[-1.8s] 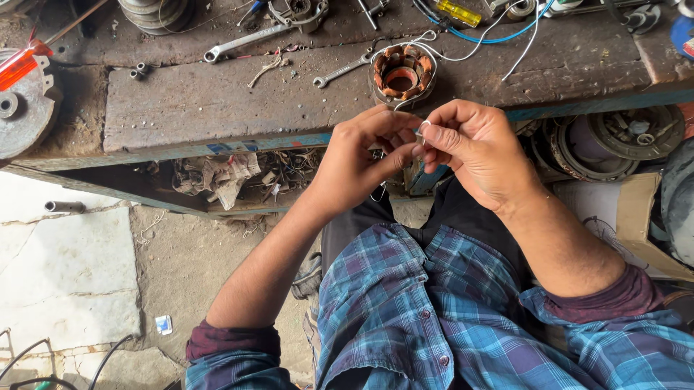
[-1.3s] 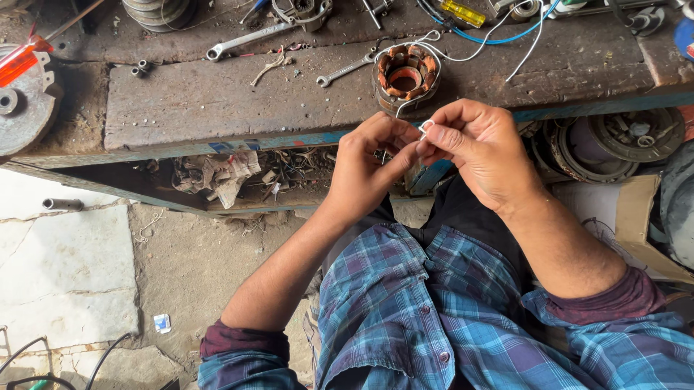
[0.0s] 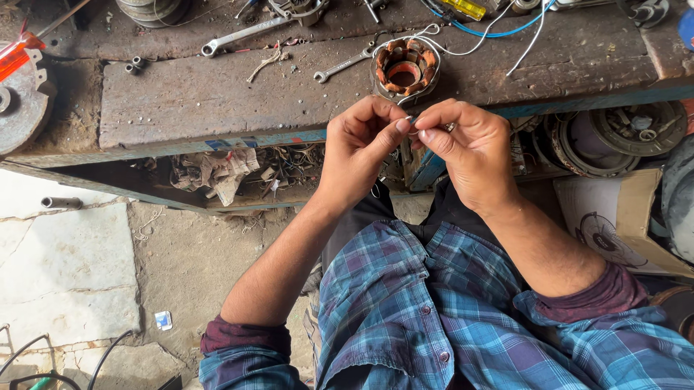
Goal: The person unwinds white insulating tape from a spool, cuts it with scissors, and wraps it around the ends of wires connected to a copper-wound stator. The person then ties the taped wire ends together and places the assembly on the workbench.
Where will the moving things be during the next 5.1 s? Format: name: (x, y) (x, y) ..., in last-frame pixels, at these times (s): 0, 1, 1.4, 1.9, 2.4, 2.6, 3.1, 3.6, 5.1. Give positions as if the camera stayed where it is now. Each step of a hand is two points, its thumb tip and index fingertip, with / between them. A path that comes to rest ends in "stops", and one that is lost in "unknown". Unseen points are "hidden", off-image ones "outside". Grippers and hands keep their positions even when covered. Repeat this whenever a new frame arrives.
long white binding string: (410, 119) (416, 126) (413, 125) (408, 110) (436, 114) (433, 117) (437, 100) (445, 72) (468, 90)
left hand: (402, 124)/(402, 126) (402, 119)/(402, 122) (404, 122)/(404, 123) (404, 123)/(394, 100) (428, 122)/(434, 96) (424, 116)/(422, 101) (423, 109)/(420, 102) (436, 99)/(447, 68) (449, 101)/(457, 89)
right hand: (424, 132)/(423, 127) (435, 123)/(434, 120) (431, 129)/(429, 123) (434, 139)/(434, 132) (433, 137)/(428, 127) (446, 121)/(441, 116) (446, 106)/(443, 100) (455, 77)/(455, 76) (473, 90)/(477, 74)

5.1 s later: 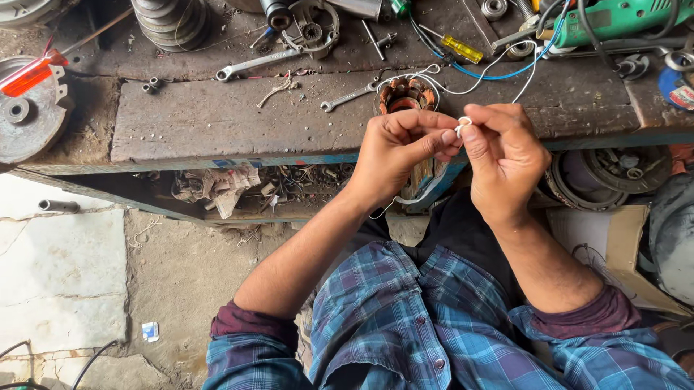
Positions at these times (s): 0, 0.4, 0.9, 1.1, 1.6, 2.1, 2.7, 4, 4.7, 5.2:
long white binding string: (462, 126) (453, 127) (453, 123) (455, 125) (454, 137) (449, 141) (451, 138) (401, 156) (429, 223) (424, 223)
left hand: (444, 135)/(453, 124) (446, 130)/(446, 132) (436, 125)/(434, 127) (436, 125)/(437, 124) (455, 146)/(448, 138) (444, 153)/(434, 151) (445, 146)/(443, 139) (424, 214)/(423, 209) (321, 179)/(328, 180) (359, 210)/(346, 183)
right hand: (467, 126)/(471, 113) (459, 126)/(462, 126) (470, 121)/(473, 119) (468, 122)/(471, 119) (460, 131)/(463, 127) (457, 135)/(461, 132) (470, 132)/(471, 129) (454, 197)/(465, 215) (482, 227)/(481, 222) (466, 233)/(462, 233)

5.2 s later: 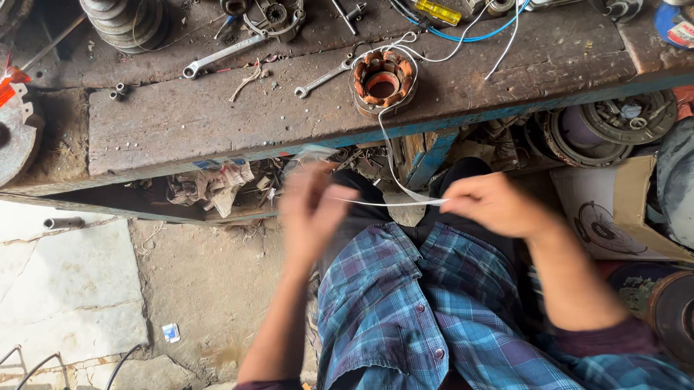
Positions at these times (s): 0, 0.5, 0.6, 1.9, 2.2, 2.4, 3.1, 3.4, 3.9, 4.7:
long white binding string: (407, 202) (394, 156) (371, 134) (421, 126) (369, 162) (323, 156) (275, 151) (247, 95) (247, 99) (240, 101)
left hand: (337, 198)/(320, 172) (251, 154)/(258, 162) (82, 117)/(104, 127) (412, 193)/(414, 189) (195, 134)/(202, 136) outside/(2, 170) outside (320, 117)/(301, 90) (385, 172)/(378, 179) (400, 158)/(410, 152)
right hand: (452, 206)/(449, 206) (473, 169)/(467, 162) (502, 141)/(498, 136) (425, 182)/(413, 170) (466, 194)/(457, 182) (553, 166)/(546, 161) (505, 181)/(496, 175) (452, 194)/(442, 189) (451, 208)/(443, 207) (419, 153)/(412, 151)

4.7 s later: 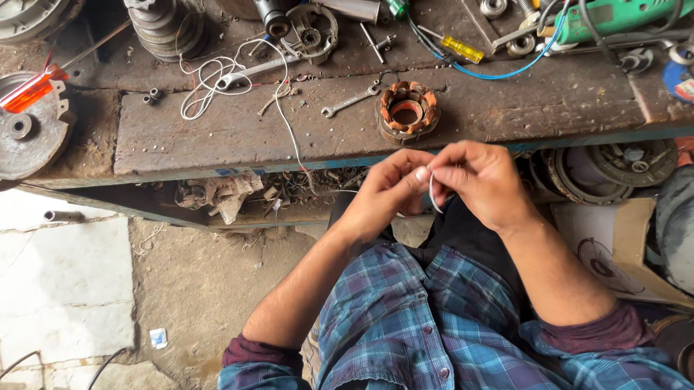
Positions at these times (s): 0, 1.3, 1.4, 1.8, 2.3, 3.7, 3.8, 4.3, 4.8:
left hand: (425, 171)/(434, 167) (419, 129)/(410, 124) (414, 128)/(410, 122) (398, 108)/(399, 105) (396, 108)/(402, 105) (407, 124)/(411, 116) (409, 125)/(411, 117) (416, 119)/(409, 113) (407, 120)/(405, 111)
right hand: (442, 169)/(436, 166) (422, 128)/(426, 120) (425, 126)/(429, 118) (455, 127)/(458, 121) (457, 131)/(461, 125) (421, 132)/(428, 131) (420, 128)/(427, 128) (423, 113)/(426, 108) (415, 121)/(421, 119)

